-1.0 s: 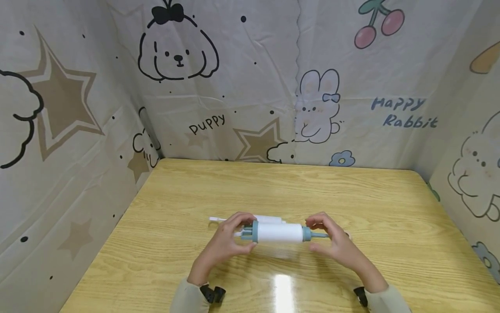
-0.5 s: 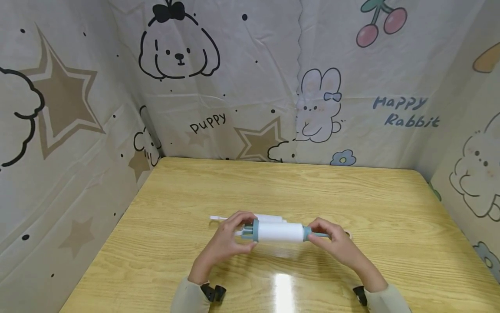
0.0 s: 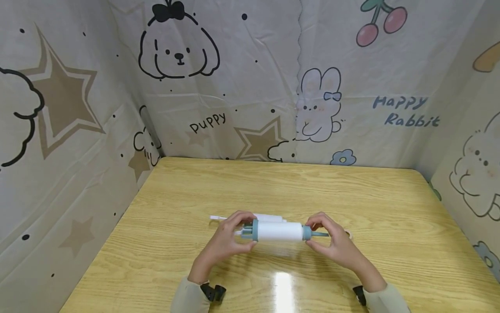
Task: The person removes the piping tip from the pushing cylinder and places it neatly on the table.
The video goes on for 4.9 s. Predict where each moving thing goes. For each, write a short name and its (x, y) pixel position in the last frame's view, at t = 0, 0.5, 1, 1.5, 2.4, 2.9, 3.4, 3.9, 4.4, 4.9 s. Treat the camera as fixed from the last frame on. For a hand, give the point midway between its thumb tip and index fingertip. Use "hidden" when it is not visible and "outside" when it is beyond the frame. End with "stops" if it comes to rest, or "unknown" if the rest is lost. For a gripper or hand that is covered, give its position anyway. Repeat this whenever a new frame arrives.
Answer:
white piping cylinder with teal plunger: (274, 231) (274, 231) (272, 232) (271, 231) (262, 244) stops
teal screw ring: (307, 233) (306, 233) (305, 234) (307, 232) (307, 232) (307, 233) (306, 234) (304, 234) (289, 236) (281, 237)
teal piping tip: (320, 234) (318, 235) (317, 235) (318, 236) (318, 238) (317, 238) (316, 238) (313, 238) (297, 240) (290, 241)
left hand: (256, 228) (255, 228) (253, 228) (252, 229) (246, 239) (245, 241) (244, 242) (245, 228) (263, 231) (277, 236)
right hand: (303, 232) (307, 231) (302, 232) (303, 232) (303, 233) (303, 233) (303, 234) (300, 234) (287, 236) (279, 238)

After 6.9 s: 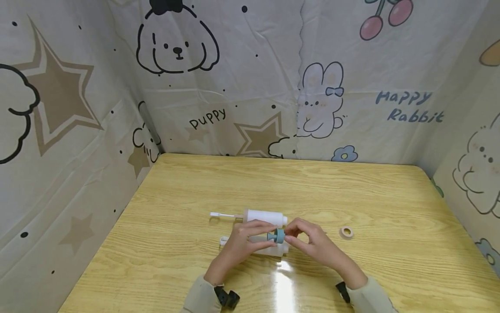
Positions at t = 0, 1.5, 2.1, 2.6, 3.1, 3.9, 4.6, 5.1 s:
teal screw ring: (280, 236) (315, 233) (336, 236) (351, 240) (357, 242) (356, 252) stops
teal piping tip: (272, 236) (284, 233) (301, 236) (313, 240) (319, 241) (319, 242) (322, 244) (325, 248)
left hand: (275, 235) (283, 231) (300, 233) (313, 238) (317, 240) (318, 240) (321, 243) (325, 248)
right hand: (283, 235) (313, 231) (333, 234) (348, 238) (353, 240) (350, 251) stops

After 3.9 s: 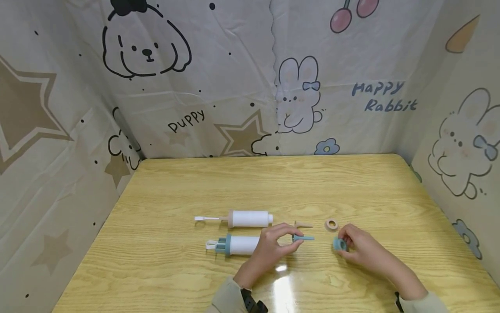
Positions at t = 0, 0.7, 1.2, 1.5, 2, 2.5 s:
teal piping tip: (302, 238) (305, 240) (309, 243) (308, 245) (306, 248) (306, 249)
left hand: (301, 236) (304, 239) (309, 243) (309, 243) (304, 247) (304, 248)

